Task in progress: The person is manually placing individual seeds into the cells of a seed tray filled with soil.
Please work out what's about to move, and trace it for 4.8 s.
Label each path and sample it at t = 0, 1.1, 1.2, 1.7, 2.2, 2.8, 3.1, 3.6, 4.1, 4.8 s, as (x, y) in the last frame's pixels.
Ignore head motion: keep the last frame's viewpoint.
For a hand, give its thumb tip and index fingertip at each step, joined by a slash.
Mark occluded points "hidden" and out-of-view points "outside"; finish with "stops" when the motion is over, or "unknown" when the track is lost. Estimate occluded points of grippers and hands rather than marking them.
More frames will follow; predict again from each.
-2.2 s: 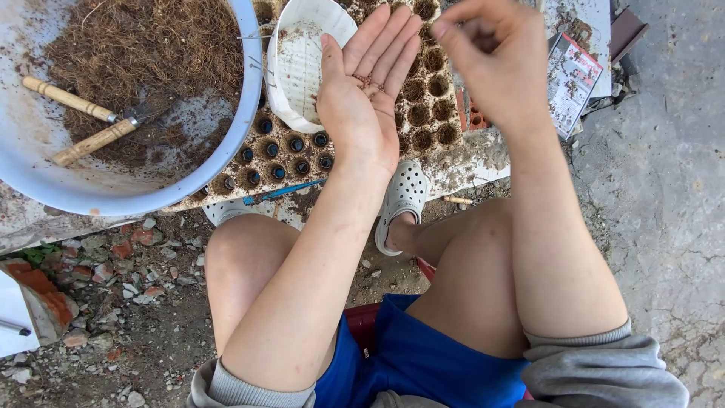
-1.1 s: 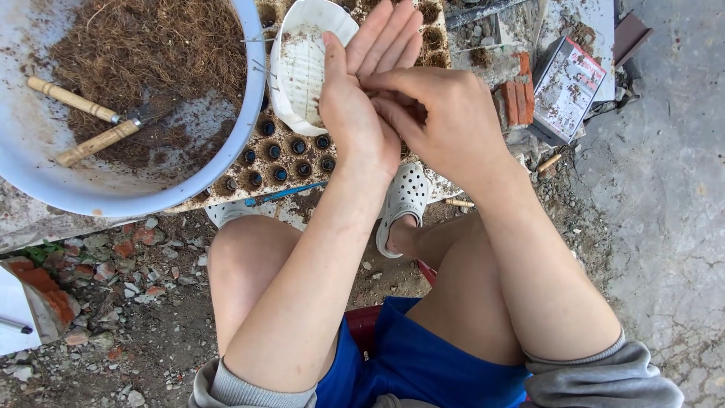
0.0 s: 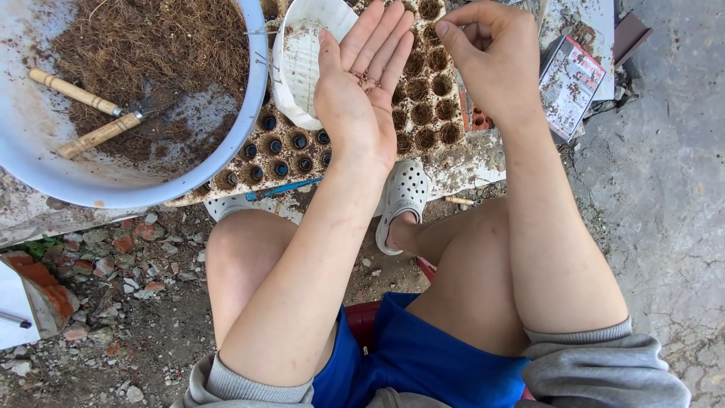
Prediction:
handful of small reddish-brown seeds: (365, 80) (372, 79) (372, 79) (341, 67) (356, 74) (377, 76) (373, 79) (366, 76) (368, 73) (363, 70)
left hand: (320, 37)/(382, 10) (340, 35)/(407, 13) (338, 34)/(407, 11) (284, 22)/outside (312, 29)/(381, 3) (326, 30)/(397, 1) (324, 32)/(396, 6) (317, 31)/(384, 3) (328, 33)/(397, 9) (314, 26)/outside
right hand: (439, 23)/(437, 29) (388, 98)/(382, 102) (388, 84)/(389, 88) (426, 21)/(427, 29) (372, 100)/(355, 99) (407, 41)/(414, 45) outside/(471, 3) outside (387, 97)/(374, 100) outside/(463, 12)

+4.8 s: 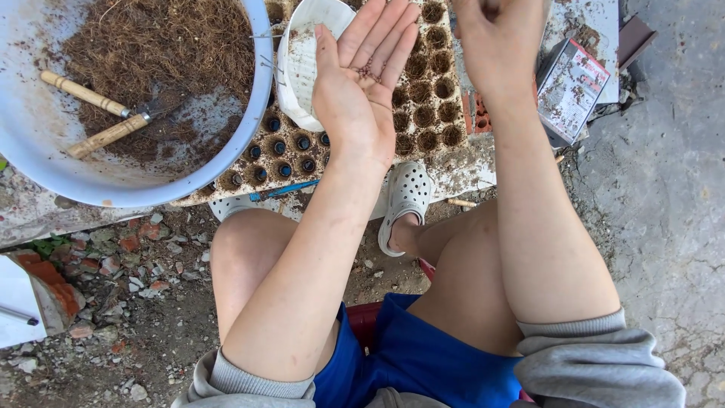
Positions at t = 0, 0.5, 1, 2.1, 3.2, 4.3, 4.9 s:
handful of small reddish-brown seeds: (365, 74) (363, 73) hidden hidden (352, 73) (320, 67) (354, 75)
left hand: (317, 31)/(381, 5) (313, 31)/(381, 1) (329, 35)/(397, 9) (310, 38)/(375, 10) (307, 30)/outside (259, 26)/outside (319, 37)/(382, 7)
right hand: outside/(465, 16) (387, 72)/(379, 65) (373, 92)/(371, 91) (358, 93)/(346, 82) (364, 93)/(356, 83) outside (370, 95)/(357, 92)

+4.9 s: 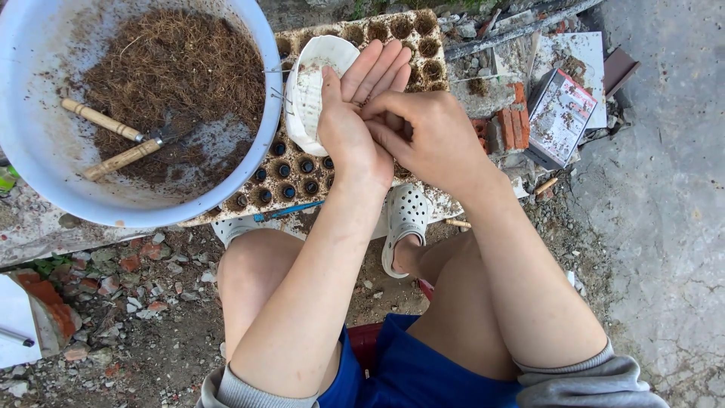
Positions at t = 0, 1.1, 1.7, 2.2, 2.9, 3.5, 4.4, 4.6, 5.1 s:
handful of small reddish-brown seeds: (356, 107) (314, 119) (327, 93) (333, 101) (331, 93) (317, 99) (333, 94) stops
left hand: (325, 73)/(382, 48) (274, 78)/(329, 63) (291, 56)/(348, 33) (285, 58)/(348, 33) (281, 53)/(345, 29) (290, 63)/(348, 42) (286, 50)/(348, 30) (284, 48)/(348, 27) (289, 62)/(349, 42)
right hand: (371, 125)/(359, 123) (455, 16)/(444, 9) (338, 111)/(339, 119) (386, 26)/(384, 37) (423, 2)/outside (328, 108)/(331, 105) (441, 6)/(436, 7) outside (337, 119)/(336, 123)

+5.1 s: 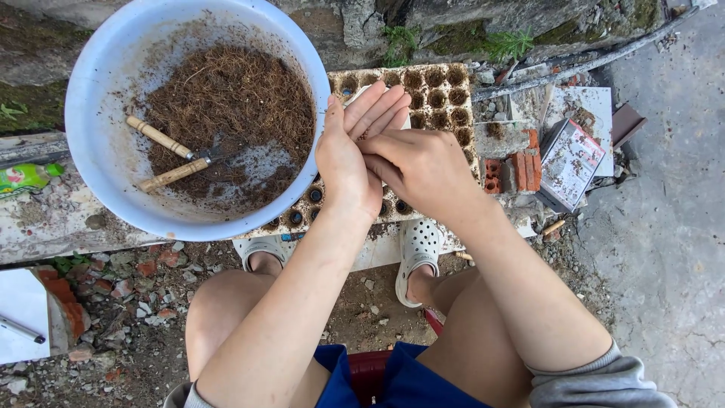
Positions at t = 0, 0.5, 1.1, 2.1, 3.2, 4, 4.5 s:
left hand: (331, 103)/(385, 89) (335, 95)/(393, 82) (334, 90)/(393, 81) (333, 101)/(383, 87) (318, 91)/(372, 77) (334, 97)/(388, 85) (343, 102)/(396, 96)
right hand: (368, 156)/(366, 158) (389, 131)/(386, 127) (446, 65)/(443, 63) (367, 151)/(372, 149) (501, 24)/(490, 15) (371, 148)/(364, 149) (379, 156)/(379, 153)

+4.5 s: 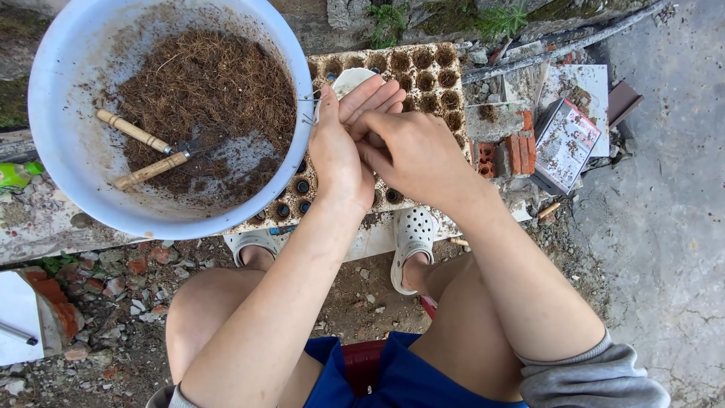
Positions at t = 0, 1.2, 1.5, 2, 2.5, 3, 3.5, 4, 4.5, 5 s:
left hand: (326, 92)/(382, 83) (308, 80)/(371, 62) (316, 88)/(371, 74) (331, 87)/(390, 80) (332, 97)/(387, 91) (325, 83)/(385, 74) (312, 79)/(379, 68) (307, 73)/(372, 60) (310, 83)/(367, 68) (301, 76)/(364, 60)
right hand: (367, 147)/(366, 145) (455, 38)/(446, 28) (358, 144)/(349, 144) (372, 143)/(370, 142) (370, 153)/(368, 146) (376, 102)/(374, 101) (449, 18)/(444, 18) (432, 43)/(424, 36) (354, 132)/(350, 136) (447, 20)/(444, 25)

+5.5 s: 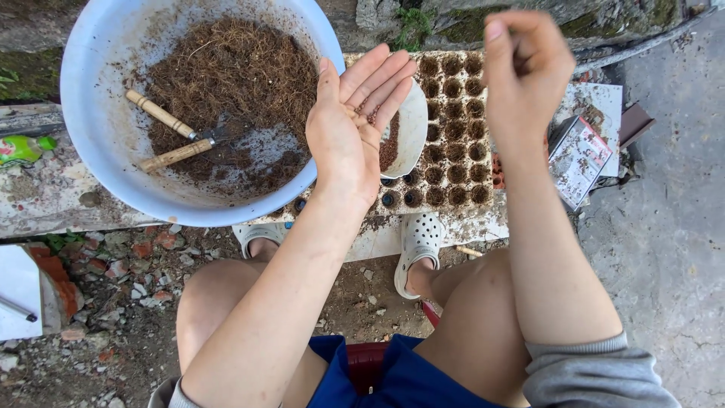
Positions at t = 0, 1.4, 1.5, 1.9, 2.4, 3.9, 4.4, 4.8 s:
handful of small reddish-brown seeds: (366, 114) (376, 110) (380, 112) (391, 118) hidden (407, 135) (394, 118) (408, 131)
left hand: (320, 66)/(386, 52) (339, 62)/(399, 50) (346, 62)/(403, 53) (356, 68)/(418, 63) (387, 89)/(446, 93) (392, 88)/(447, 95) (367, 65)/(425, 64) (385, 76)/(445, 81)
right hand: (493, 18)/(488, 25) (453, 175)/(459, 174) (458, 170)/(465, 171) (413, 142)/(410, 126) (411, 141)/(398, 137) (425, 146)/(425, 147) (466, 178)/(473, 184) (414, 145)/(412, 128)

